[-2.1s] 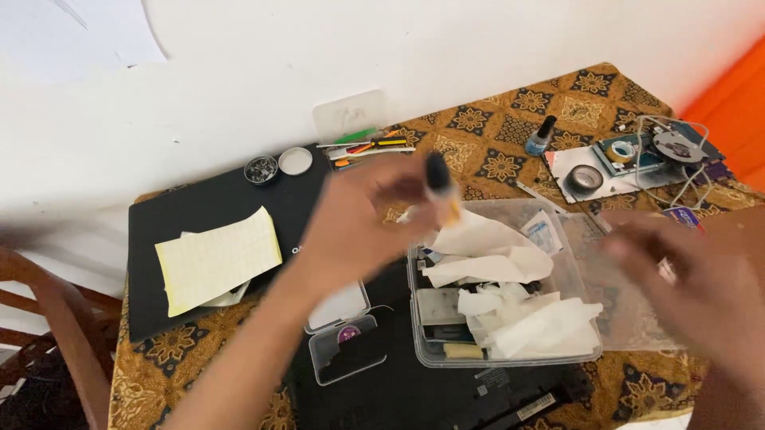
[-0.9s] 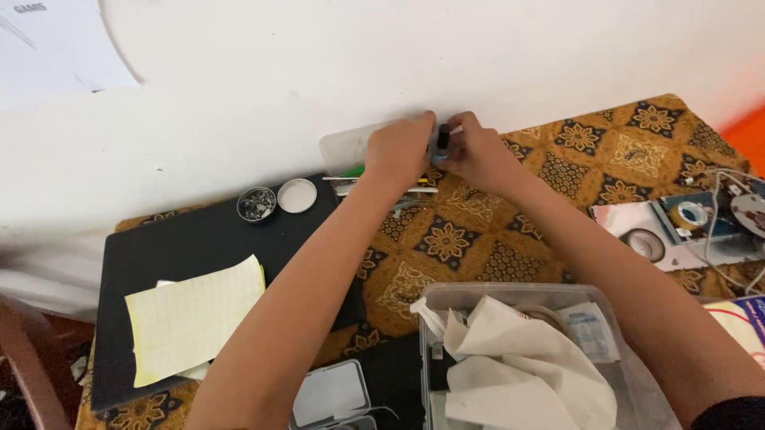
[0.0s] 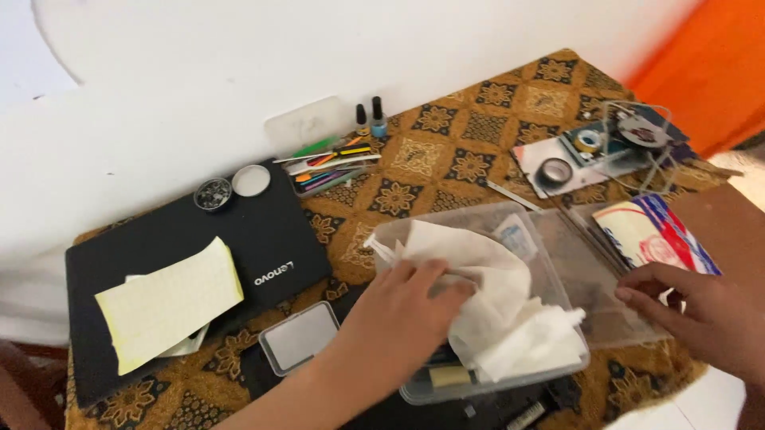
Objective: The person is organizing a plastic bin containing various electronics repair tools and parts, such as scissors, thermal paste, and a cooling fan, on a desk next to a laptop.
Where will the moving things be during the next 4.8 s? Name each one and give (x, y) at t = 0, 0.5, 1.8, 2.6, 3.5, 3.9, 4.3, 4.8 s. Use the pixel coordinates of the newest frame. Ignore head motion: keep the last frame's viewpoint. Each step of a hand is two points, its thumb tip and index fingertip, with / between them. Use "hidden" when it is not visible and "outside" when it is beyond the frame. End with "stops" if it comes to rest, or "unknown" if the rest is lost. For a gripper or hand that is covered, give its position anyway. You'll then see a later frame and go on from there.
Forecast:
clear plastic bin of supplies: (480, 301) (480, 301) (480, 301) (466, 297) (452, 277) (535, 184) (638, 253) (603, 272)
pack of self-adhesive labels: (651, 239) (656, 248) (546, 289) (489, 317) (486, 300) (582, 200) (706, 269) (660, 280)
crumpled white tissue: (472, 272) (447, 266) (441, 335) (425, 356) (416, 338) hidden hidden hidden
pen and thin metal rod: (598, 241) (598, 241) hidden (586, 243) (609, 228) (754, 205) outside (685, 221)
left hand: (436, 309)/(466, 288) (413, 321)/(396, 339) (392, 289)/(386, 289) (430, 301)/(359, 232) (379, 285)/(385, 253) (453, 202)/(472, 200) (577, 255)/(559, 232) (574, 264)/(526, 241)
right hand: (626, 293)/(622, 296) (662, 269)/(700, 238) (588, 290)/(566, 229) (628, 283)/(659, 265) (633, 253)/(637, 258) outside/(744, 271) outside/(745, 253) (691, 243)/(675, 286)

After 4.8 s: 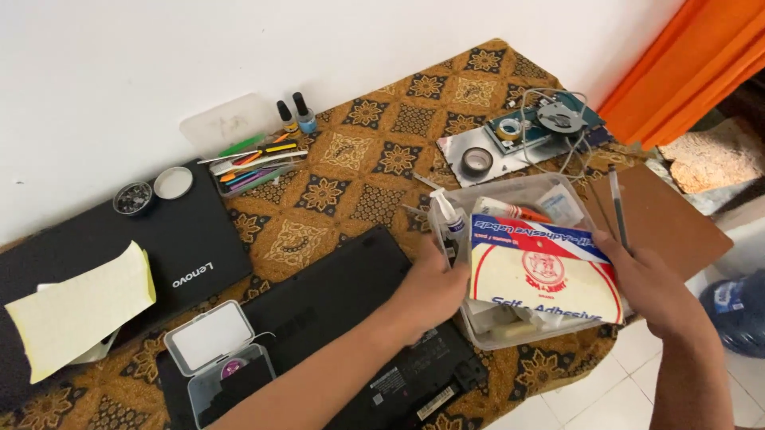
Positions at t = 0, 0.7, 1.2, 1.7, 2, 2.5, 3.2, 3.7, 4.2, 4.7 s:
clear plastic bin of supplies: (528, 263) (533, 257) (540, 259) (545, 253) (538, 250) (538, 244) (453, 111) (468, 97) (463, 89) (467, 79)
clear plastic bin lid: (526, 322) (528, 294) (530, 276) (527, 271) (525, 268) (529, 266) hidden hidden hidden hidden
pack of self-adhesive labels: (544, 270) (547, 268) (554, 270) (565, 263) (558, 261) (556, 259) (455, 108) (470, 94) (465, 85) (473, 81)
pen and thin metal rod: (618, 209) (616, 198) (619, 193) (627, 187) (616, 186) (639, 170) (531, 38) (540, 14) (530, 9) outside
left hand: (470, 258)/(439, 237) (480, 246)/(458, 247) (464, 232)/(463, 252) (493, 234)/(468, 249) (485, 238)/(478, 247) (474, 237)/(468, 243) (392, 91)/(403, 108) (418, 74)/(411, 99) (415, 66)/(406, 97) (411, 73)/(414, 99)
right hand: (595, 232)/(585, 274) (590, 218)/(590, 264) (601, 226)/(588, 233) (612, 212)/(599, 254) (602, 206)/(588, 245) (613, 202)/(596, 234) (505, 62)/(495, 82) (497, 51)/(501, 76) (489, 40)/(497, 62) (496, 31)/(498, 59)

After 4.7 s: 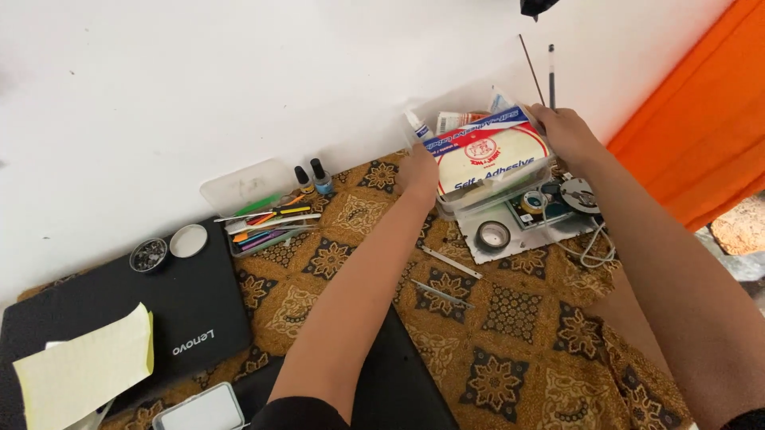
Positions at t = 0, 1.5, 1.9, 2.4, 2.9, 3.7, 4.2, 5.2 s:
clear plastic bin of supplies: (480, 152) (484, 144) (481, 152) (480, 153) (485, 150) (510, 140) (512, 137) (524, 124)
pack of self-adhesive labels: (486, 154) (493, 149) (492, 157) (486, 155) (488, 155) (519, 138) (518, 136) (509, 142)
pen and thin metal rod: (551, 80) (567, 77) (552, 86) (548, 105) (554, 138) (606, 133) (544, 106) hidden
left hand: (424, 144)/(427, 164) (430, 122)/(415, 140) (441, 138)/(438, 161) (423, 146)/(421, 161) (418, 148)/(420, 156) (454, 129)/(449, 144) (446, 136)/(449, 158) outside
right hand: (510, 111)/(513, 133) (532, 98)/(521, 117) (518, 112)/(517, 134) (552, 142)/(568, 151) (559, 167)/(578, 168) (597, 163)/(624, 175) (554, 131)/(571, 133) (518, 109)/(526, 96)

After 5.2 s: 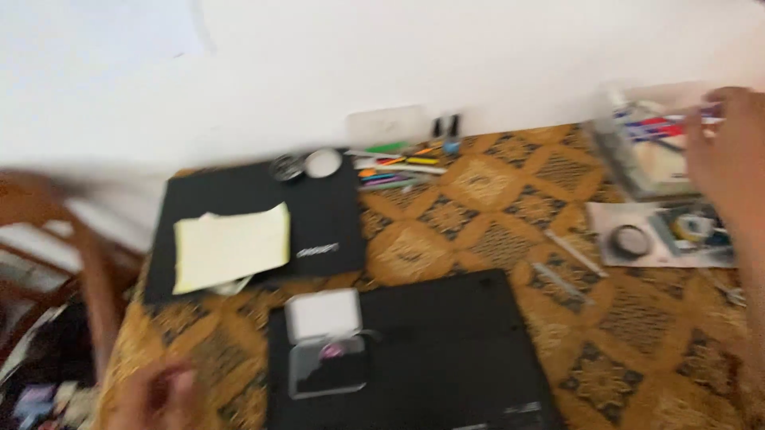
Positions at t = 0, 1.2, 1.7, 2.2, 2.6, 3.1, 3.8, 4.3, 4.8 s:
small clear hinged case: (326, 343) (346, 345) (349, 346) (350, 347) (346, 350) (355, 348) (350, 346) stops
round purple lid with white inside: (331, 350) (331, 350) (331, 350) (331, 350) (331, 350) (331, 350) (331, 350) (325, 367) (389, 325)
thin black strip: (331, 376) (326, 360) (328, 383) (308, 387) (291, 391) (274, 393) stops
left hand: (201, 376)/(200, 365) (289, 417)/(284, 355) (293, 417)/(286, 355) (291, 418)/(282, 355) (292, 418)/(282, 355) (295, 417)/(285, 354) (296, 407)/(292, 366) (288, 403)/(293, 387) (288, 401)/(290, 375)
right hand: (690, 115)/(703, 103) (347, 366)/(343, 361) (345, 395)/(344, 392) (351, 394)/(350, 370) (353, 382)/(363, 355) (356, 407)/(370, 327) (364, 359)/(356, 345) (333, 375)/(306, 366) (383, 350)/(367, 321)

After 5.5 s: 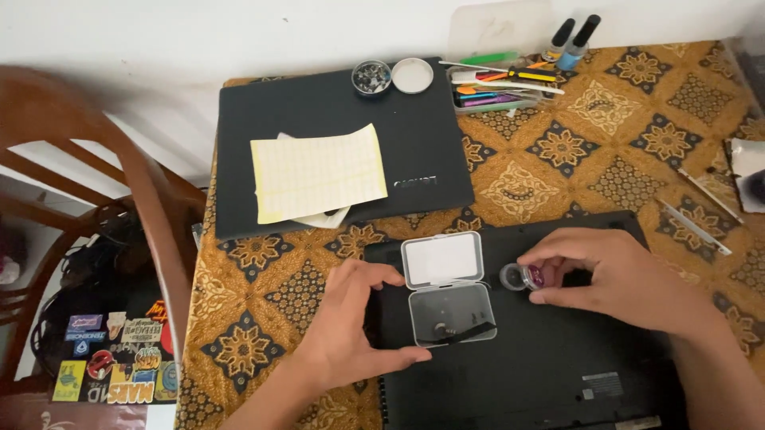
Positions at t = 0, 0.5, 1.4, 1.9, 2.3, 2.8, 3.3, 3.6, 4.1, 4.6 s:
round purple lid with white inside: (535, 276) (564, 266) stops
small black part with wire loop: (442, 330) (442, 330) (441, 329) (447, 317) (546, 258) (522, 258) (574, 262) (567, 262) (567, 261) hidden
right hand: (534, 298)/(516, 266) (563, 287)/(549, 261) (453, 337)/(455, 335) (457, 326)/(454, 326) (564, 263)/(544, 244) (540, 263)/(528, 247) (588, 273)/(576, 269) (582, 272)/(569, 256) (576, 269)/(564, 263) (596, 264)/(578, 268)

